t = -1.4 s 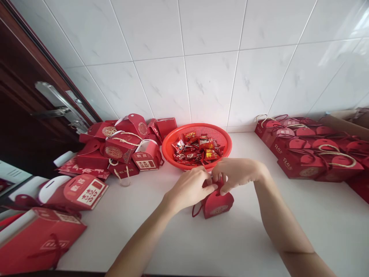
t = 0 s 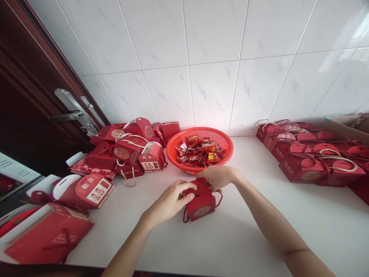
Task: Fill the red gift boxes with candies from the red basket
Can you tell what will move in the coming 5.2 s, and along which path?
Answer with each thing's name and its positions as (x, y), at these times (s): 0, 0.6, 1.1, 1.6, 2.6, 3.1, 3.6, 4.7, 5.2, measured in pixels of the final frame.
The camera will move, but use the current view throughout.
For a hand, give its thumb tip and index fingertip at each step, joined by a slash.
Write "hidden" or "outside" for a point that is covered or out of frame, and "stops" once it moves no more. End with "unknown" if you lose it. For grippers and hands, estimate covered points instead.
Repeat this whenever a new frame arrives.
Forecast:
red gift box with red cord handles: (200, 201) (195, 201) (216, 189) (225, 174) (319, 185) (356, 190) (340, 189) stops
red gift box with beige rope handles: (129, 148) (129, 148) (129, 148) (129, 148) (129, 148) (129, 148) (129, 148) hidden (175, 184)
left hand: (192, 193)/(198, 189) (190, 181)/(195, 169) (209, 159)/(217, 141) (221, 164)/(215, 157) (226, 195)/(227, 193) (226, 195)/(227, 192) (215, 204)/(221, 200) unknown
right hand: (214, 192)/(200, 187) (200, 170)/(192, 160) (209, 166)/(206, 156) (224, 143)/(225, 134) unknown

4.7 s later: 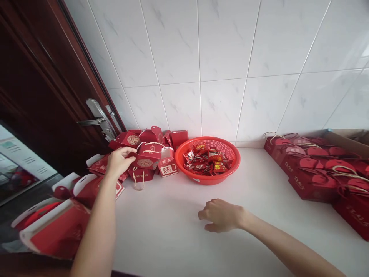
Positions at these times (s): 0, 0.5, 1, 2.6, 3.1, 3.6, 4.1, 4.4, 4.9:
red gift box with beige rope handles: hidden (184, 190) (210, 201) (202, 207) (205, 206) (208, 208) (207, 209) (203, 207) (202, 208)
right hand: (207, 230)/(203, 223) (195, 182)/(200, 174) (230, 181)/(221, 180) (216, 190)/(215, 203) (225, 194)/(225, 203) unknown

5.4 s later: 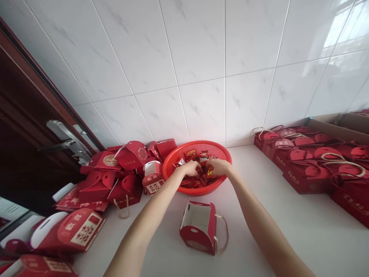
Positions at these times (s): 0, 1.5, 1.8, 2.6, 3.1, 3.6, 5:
left hand: (197, 178)/(201, 173) (204, 165)/(202, 164) (203, 165)/(203, 162) (207, 156)/(206, 156) (200, 156)/(204, 160) (201, 149)/(204, 149) (197, 165)/(196, 161)
right hand: (214, 176)/(207, 170) (206, 158)/(212, 157) (206, 158)/(210, 160) (204, 162)/(210, 164) (205, 167)/(203, 163) (206, 149)/(207, 151) (206, 151)/(207, 151)

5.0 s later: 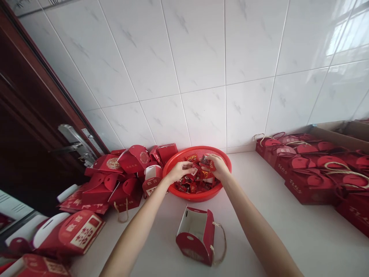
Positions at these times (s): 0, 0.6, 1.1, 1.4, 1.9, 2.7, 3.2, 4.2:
left hand: (196, 171)/(195, 167) (195, 163)/(192, 160) (196, 166)/(195, 164) (194, 166)/(194, 166) (197, 164)/(197, 161) (190, 162)/(190, 164) (191, 191)/(191, 180) (196, 180)/(196, 164)
right hand: (205, 157)/(206, 157) (196, 167)/(201, 163) (199, 160)/(203, 159) (198, 161)/(202, 158) (198, 157)/(200, 157) (201, 157)/(207, 157) stops

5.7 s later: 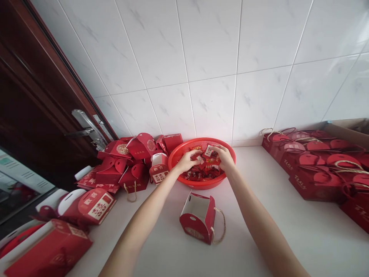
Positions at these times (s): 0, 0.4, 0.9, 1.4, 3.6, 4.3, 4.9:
left hand: (201, 162)/(204, 152) (198, 166)/(205, 157) (203, 163)/(207, 160) (207, 161)/(204, 159) unknown
right hand: (208, 146)/(212, 147) (207, 147)/(210, 148) (201, 149)/(203, 152) (205, 147)/(202, 151) (207, 147)/(210, 145) (213, 143)/(215, 145) (212, 146)/(215, 145)

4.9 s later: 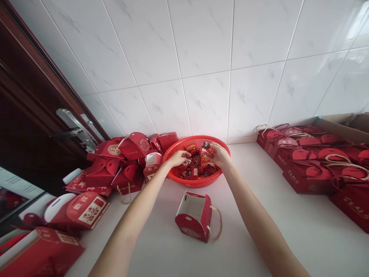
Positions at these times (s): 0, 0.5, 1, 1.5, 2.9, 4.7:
handful of wrapped candies: (207, 155) (207, 155) (208, 156) (208, 156) (207, 155) (192, 190)
left hand: (189, 161)/(191, 157) (185, 159)/(188, 162) (184, 163)/(189, 163) (186, 155)/(191, 153) (178, 153)/(179, 149) (180, 206)/(186, 201)
right hand: (207, 144)/(211, 143) (207, 146)/(211, 145) (210, 146)/(213, 145) (209, 146)/(212, 145) (205, 145)/(209, 146) (194, 195)/(189, 190)

